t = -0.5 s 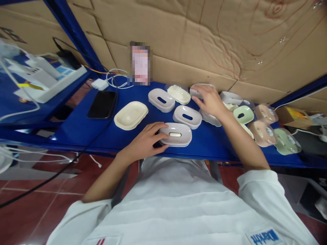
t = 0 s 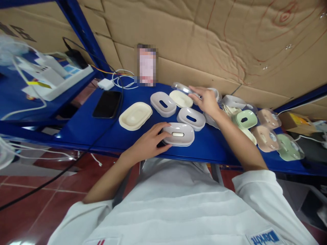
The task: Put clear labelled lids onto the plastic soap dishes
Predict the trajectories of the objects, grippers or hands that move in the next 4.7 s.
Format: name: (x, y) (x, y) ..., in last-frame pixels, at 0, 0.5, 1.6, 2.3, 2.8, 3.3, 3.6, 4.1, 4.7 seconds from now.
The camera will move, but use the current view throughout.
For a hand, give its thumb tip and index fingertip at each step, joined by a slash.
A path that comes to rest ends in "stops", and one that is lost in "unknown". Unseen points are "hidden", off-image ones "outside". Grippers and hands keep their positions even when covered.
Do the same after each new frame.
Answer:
lilac slotted soap dish: (178, 135) (178, 134) (177, 136) (144, 100) (148, 98) (152, 96) stops
lilac slotted soap dish: (192, 118) (192, 118) (192, 118) (198, 116) (206, 134) (202, 130) (196, 140) (188, 133) (170, 137)
lilac slotted soap dish: (163, 103) (163, 103) (163, 103) (165, 107) (174, 127) (174, 114) stops
cream oval tray: (135, 116) (135, 116) (135, 116) (135, 116) (135, 116) (135, 116) (137, 121) (157, 139) hidden
clear labelled lid: (184, 88) (179, 131) (178, 133) (144, 95) (148, 94) (152, 93) stops
left hand: (170, 143)/(173, 137) (170, 144)/(175, 127) (172, 148)/(175, 128) (149, 111)/(136, 91) unknown
right hand: (188, 96)/(186, 89) (185, 145)/(178, 136) (189, 145)/(178, 138) (171, 121)/(167, 107) (191, 146)/(184, 132) (209, 143)/(207, 134) (205, 158)/(202, 148) (196, 147)/(193, 138) (184, 147)/(176, 143)

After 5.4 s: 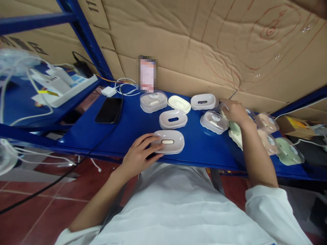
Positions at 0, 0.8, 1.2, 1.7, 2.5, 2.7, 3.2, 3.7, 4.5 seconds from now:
lilac slotted soap dish: (168, 142) (175, 143) (181, 141) (179, 140) (177, 142) (177, 142) (176, 143) (203, 113) (192, 98)
lilac slotted soap dish: (173, 119) (173, 119) (173, 119) (173, 119) (173, 119) (173, 119) (173, 119) (173, 119) (176, 128)
clear labelled lid: (226, 108) (218, 98) (183, 139) (180, 138) (177, 140) (176, 141) (176, 142) (204, 111) (192, 96)
left hand: (161, 153)/(163, 147) (167, 154)/(171, 142) (173, 154)/(174, 131) (173, 151)/(173, 131) (174, 153)/(172, 131) (174, 153)/(173, 132) (173, 153)/(174, 133) (171, 149)/(172, 131) (169, 146)/(172, 136)
right hand: (221, 108)/(217, 102) (220, 105)/(222, 97) (193, 154)/(190, 142) (190, 149)/(181, 139) (185, 153)/(180, 141) (185, 154)/(179, 143) (186, 154)/(183, 142) (204, 126)/(207, 107) (195, 106)/(196, 91)

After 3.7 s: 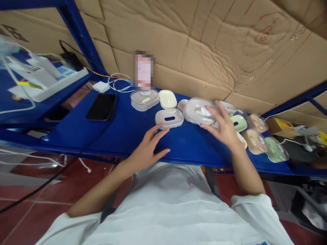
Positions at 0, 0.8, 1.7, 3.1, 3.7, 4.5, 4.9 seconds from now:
lilac slotted soap dish: (200, 112) (188, 97) stops
lilac slotted soap dish: (170, 118) (172, 126) (147, 121) (158, 127) (176, 144) (170, 143) (170, 143)
cream oval tray: (168, 99) (168, 99) (168, 126) hidden hidden hidden hidden
clear labelled lid: (201, 110) (188, 95) stops
clear labelled lid: (205, 105) (205, 105) (205, 105) (206, 105) (194, 131) (171, 141) (171, 141)
left hand: (168, 148)/(169, 129) (166, 145)/(168, 134) (142, 132)/(140, 129) (152, 137)/(153, 134) (168, 156)/(169, 135) (166, 155)/(166, 138) (166, 154)/(165, 136)
right hand: (201, 125)/(204, 107) (191, 105)/(192, 90) (177, 129)/(172, 131) (204, 110)/(202, 99) (192, 140)/(195, 121) (172, 157)/(169, 140) (171, 157)/(167, 139)

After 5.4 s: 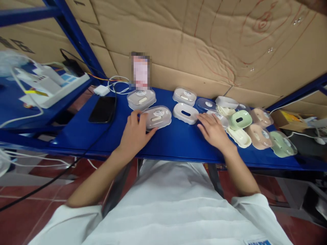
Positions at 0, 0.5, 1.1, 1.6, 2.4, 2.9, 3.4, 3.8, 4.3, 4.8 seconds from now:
lilac slotted soap dish: (157, 118) (163, 105) stops
lilac slotted soap dish: (185, 114) (191, 116) (188, 118) (185, 107) (179, 122) stops
cream oval tray: (226, 112) (223, 110) (218, 99) (181, 126) hidden hidden hidden hidden hidden hidden
clear labelled lid: (157, 116) (164, 103) stops
clear labelled lid: (206, 104) (206, 104) (206, 104) (206, 104) (206, 104) (202, 105) (205, 99) (182, 119) stops
left hand: (155, 127)/(149, 115) (181, 123)/(185, 121) (184, 121)/(185, 121) (182, 115)/(182, 114) (172, 131)/(176, 128) (172, 132)/(176, 129) (177, 129)/(183, 111) (179, 130)/(184, 110) (176, 132)/(181, 115) (176, 129)/(183, 114)
right hand: (199, 125)/(195, 115) (229, 107)/(225, 104) (224, 104)/(222, 104) (189, 134)/(185, 134) (185, 131)/(177, 127) (196, 111)/(192, 107) (201, 110)/(202, 98) (185, 129)/(180, 115) (183, 131)/(175, 121) (183, 132)/(176, 121)

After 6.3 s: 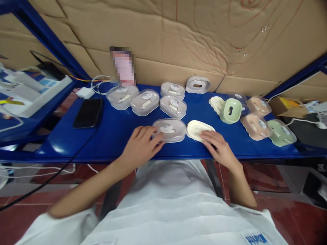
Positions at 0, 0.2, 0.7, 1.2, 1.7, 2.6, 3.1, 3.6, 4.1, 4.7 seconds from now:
lilac slotted soap dish: (198, 85) (198, 85) (198, 85) (198, 85) (195, 85) (187, 94) stops
lilac soap dish with lid: (169, 131) (146, 126) (139, 124) stops
green slotted soap dish: (231, 110) (232, 109) (193, 130) (176, 133) (176, 134) (176, 133) (176, 134) (173, 133) (174, 133) (173, 86)
clear labelled lid: hidden hidden (237, 108) (237, 108) (237, 108) (227, 108) (217, 101) (173, 131) (174, 131) (172, 83)
left hand: (161, 140)/(161, 135) (141, 138)/(141, 130) (177, 145)/(184, 134) (172, 143)/(175, 141) (172, 143)/(175, 141) (171, 143)/(175, 142) (171, 143)/(175, 130) (172, 143)/(174, 128) (171, 142)/(174, 128) (171, 143)/(175, 138)
right hand: (208, 140)/(201, 133) (221, 119)/(227, 111) (203, 145)/(197, 136) (188, 148)/(182, 142) (200, 92)/(203, 78) (224, 116)/(226, 102) (214, 109)/(216, 99) (181, 147)/(173, 130) (182, 144)/(174, 129) (174, 94)/(177, 78)

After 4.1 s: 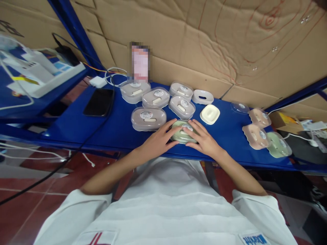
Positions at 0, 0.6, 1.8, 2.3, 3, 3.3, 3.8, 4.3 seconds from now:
lilac slotted soap dish: (203, 97) (203, 97) (211, 110) (191, 126) (190, 131) (191, 131) (187, 132) (184, 132)
green slotted soap dish: (184, 132) (187, 88) stops
cream oval tray: (210, 114) (210, 114) (185, 131) (186, 139) hidden hidden hidden hidden
clear labelled lid: (185, 130) (187, 85) stops
clear labelled lid: (240, 108) (240, 108) (240, 108) (240, 108) (240, 108) (216, 113) (206, 128) (184, 130)
left hand: (177, 141)/(182, 128) (178, 142)/(183, 137) (179, 145)/(179, 141) (177, 140)/(184, 131) (180, 144)/(182, 140) (179, 143)/(183, 140) (178, 142)/(182, 133) (178, 143)/(182, 130)
right hand: (186, 144)/(182, 129) (184, 95)/(189, 81) (208, 117)/(208, 114) (194, 138)/(188, 131) (224, 109)/(235, 104) (213, 124)/(215, 106) (212, 135)/(205, 122) (191, 143)/(185, 130)

